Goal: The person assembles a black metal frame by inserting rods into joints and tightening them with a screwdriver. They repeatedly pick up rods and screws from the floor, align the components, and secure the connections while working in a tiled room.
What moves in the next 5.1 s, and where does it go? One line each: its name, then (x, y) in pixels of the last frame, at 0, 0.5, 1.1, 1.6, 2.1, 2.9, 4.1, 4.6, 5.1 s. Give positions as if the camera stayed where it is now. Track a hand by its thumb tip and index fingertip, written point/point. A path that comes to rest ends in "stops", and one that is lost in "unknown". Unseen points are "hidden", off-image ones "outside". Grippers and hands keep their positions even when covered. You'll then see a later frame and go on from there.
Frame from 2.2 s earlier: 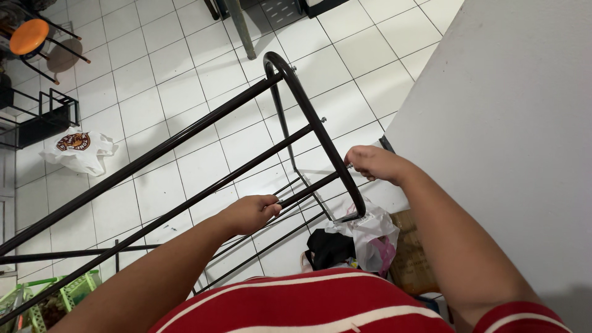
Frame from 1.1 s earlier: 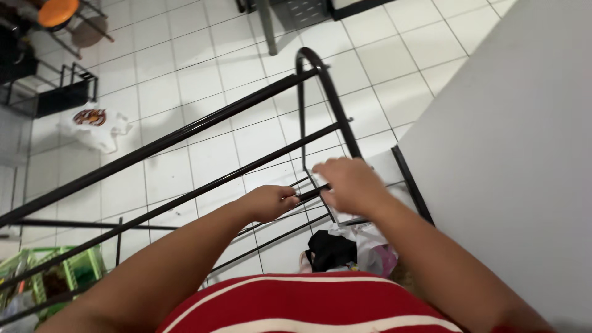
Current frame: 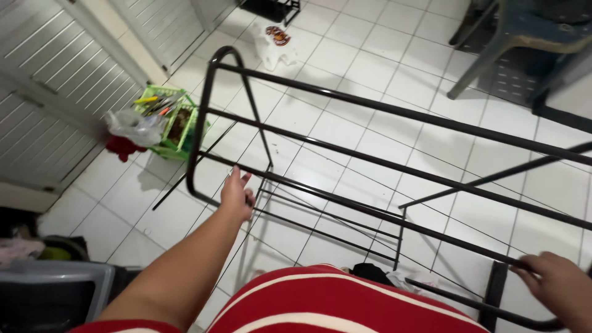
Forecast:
black metal rack frame: (388, 171) (347, 162) (314, 142) (305, 134) (310, 130) (336, 147) (315, 140) (308, 134) (297, 135)
black metal crossbar tube: (370, 211) (327, 197) (323, 193) (311, 186) (325, 187) (338, 190) (329, 191) (310, 177) (299, 178)
small black-handled screwdriver: hidden (238, 180) (234, 184) (203, 155) (213, 144) hidden hidden hidden hidden
left hand: (234, 168)/(241, 174) (227, 155)/(234, 156) (233, 156)/(240, 159) (210, 157)/(207, 151) (220, 151)/(218, 151) (224, 149)/(220, 154) (218, 153)/(215, 156) (222, 162)/(227, 160) (220, 162)/(223, 158)
right hand: (514, 269)/(522, 266) (481, 245)/(496, 224) (255, 175)/(264, 171) (263, 178)/(272, 179) (268, 172)/(276, 173) (265, 169)/(272, 169) (251, 173)/(262, 170) (225, 155)/(232, 156) (216, 155)/(230, 161)

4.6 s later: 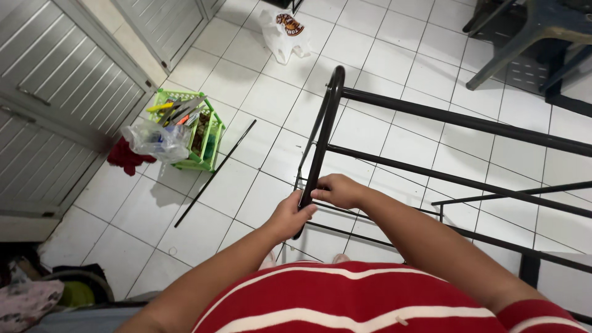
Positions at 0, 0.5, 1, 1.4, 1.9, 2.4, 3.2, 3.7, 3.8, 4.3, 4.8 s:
black metal rack frame: (444, 178) (435, 180) (435, 182) (438, 180) (436, 178) (437, 177) (434, 170) (438, 174) stops
black metal crossbar tube: (458, 229) (450, 234) (450, 236) (451, 241) (448, 235) (453, 233) (451, 230) (458, 229) stops
small black-handled screwdriver: hidden hidden hidden hidden hidden hidden (286, 182) (290, 188) (289, 187) (291, 194) (289, 197)
left hand: (313, 204)/(313, 199) (312, 205)/(311, 199) (312, 205)/(313, 197) (312, 203)/(313, 199) (311, 203)/(313, 198) (310, 203)/(313, 197) (306, 186)/(306, 172) (302, 200)/(303, 196) (301, 199)/(300, 197) (306, 204)/(304, 203) (304, 196)/(307, 196)
right hand: (313, 195)/(314, 193) (309, 198)/(318, 200) (310, 233)/(323, 203) (301, 217)/(315, 208) (301, 218)/(321, 208) (311, 218)/(319, 196) (311, 182)/(300, 172) (304, 195)/(299, 181) (308, 194)/(304, 183) (309, 199)/(311, 205) (319, 199)/(320, 205)

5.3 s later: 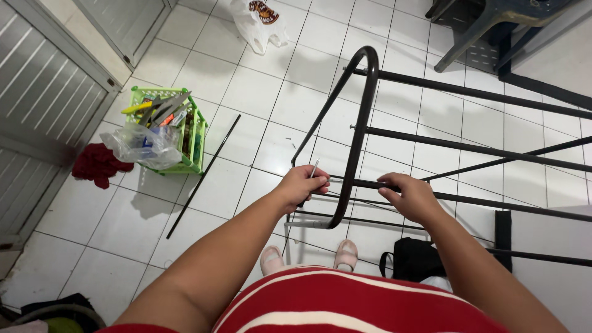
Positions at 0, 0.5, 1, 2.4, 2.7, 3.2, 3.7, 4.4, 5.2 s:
black metal rack frame: (444, 153) (442, 154) (437, 153) (402, 151) (401, 150) (415, 145) (437, 149) (445, 151) (454, 152)
black metal crossbar tube: (476, 202) (475, 204) (467, 204) (441, 201) (439, 199) (446, 192) (466, 194) (475, 195) (488, 197)
small black-handled screwdriver: (309, 180) (313, 179) (314, 178) (321, 176) (322, 178) (323, 175) (322, 174) (321, 179) (322, 173)
small silver screw: (331, 180) (335, 183) (336, 182) (340, 183) stops
left hand: (324, 178)/(326, 177) (328, 181)/(330, 181) (329, 181)/(331, 182) (334, 181)/(337, 181) (336, 184)/(337, 185) (336, 183)/(338, 183) (334, 184)/(334, 184) (335, 186)/(336, 186) (334, 181)/(335, 181)
right hand: (380, 191)/(380, 181) (381, 194)/(382, 189) (382, 196)/(384, 191) (389, 200)/(390, 195) (387, 199)/(389, 194) (362, 195)/(362, 177) (359, 195)/(361, 186) stops

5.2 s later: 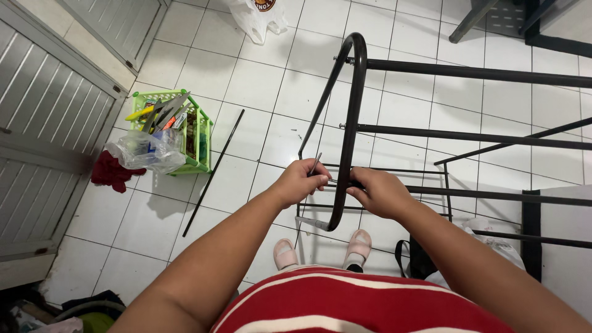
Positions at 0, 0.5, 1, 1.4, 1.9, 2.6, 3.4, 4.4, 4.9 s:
black metal rack frame: (439, 143) (442, 144) (447, 145) (453, 144) (462, 147) (459, 147) (456, 145) stops
small black-handled screwdriver: (312, 171) (316, 176) (311, 180) (309, 183) (307, 183) (305, 183) (312, 187) (315, 187) (304, 184)
left hand: (325, 179)/(326, 179) (332, 182)/(331, 181) (329, 182)/(330, 178) (327, 180)/(327, 177) (326, 185)/(325, 182) (324, 185)/(323, 181) (323, 178)/(321, 195) (327, 194)/(322, 186) (322, 183)/(318, 188)
right hand: (349, 192)/(349, 181) (346, 192)/(345, 180) (349, 189)/(347, 181) (344, 189)/(345, 182) (339, 199)/(339, 184) (339, 194)/(335, 186) (340, 193)/(335, 186) (343, 196)/(339, 189) (343, 195)/(343, 188)

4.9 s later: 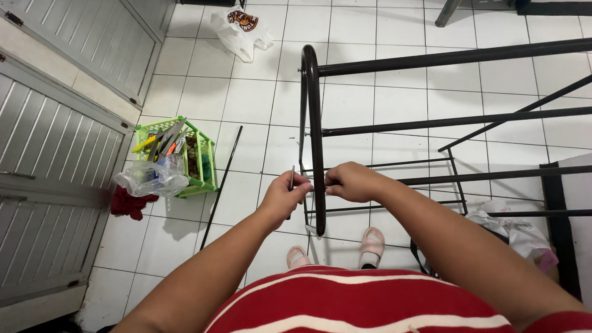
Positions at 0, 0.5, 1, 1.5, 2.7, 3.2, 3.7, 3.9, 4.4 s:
right hand: (330, 193)/(330, 187) (327, 194)/(329, 188) (328, 193)/(329, 187) (328, 193)/(329, 186) (327, 196)/(325, 188) (319, 199)/(321, 190) (326, 201)/(328, 191) (329, 200)/(328, 191) (332, 200)/(330, 191)

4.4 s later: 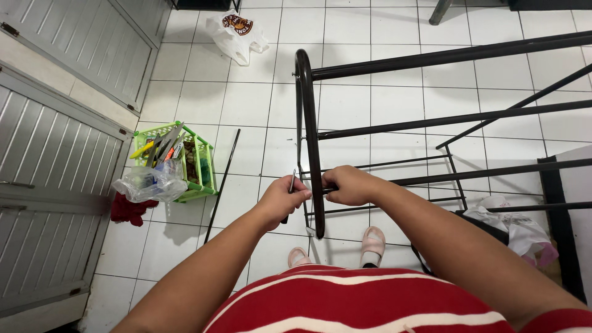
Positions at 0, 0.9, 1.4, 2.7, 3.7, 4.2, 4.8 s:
black metal rack frame: (427, 130) (427, 130) (429, 128) (365, 130) stops
black metal crossbar tube: (458, 175) (458, 175) (460, 174) (415, 174) (415, 174) (415, 174) hidden
small black-handled screwdriver: (290, 191) (292, 192) (293, 192) (300, 192) (235, 242) (214, 137) (250, 103)
left hand: (309, 193)/(305, 192) (307, 192)/(299, 192) (307, 188)/(304, 194) (290, 174)/(313, 164) (147, 308)/(157, 295) (135, 179)/(143, 177) (182, 126)/(187, 128)
right hand: (329, 199)/(327, 190) (327, 197)/(326, 191) (326, 194)/(327, 188) (306, 202)/(303, 195) (234, 261)/(232, 257) (203, 147)/(205, 146) (241, 108)/(245, 109)

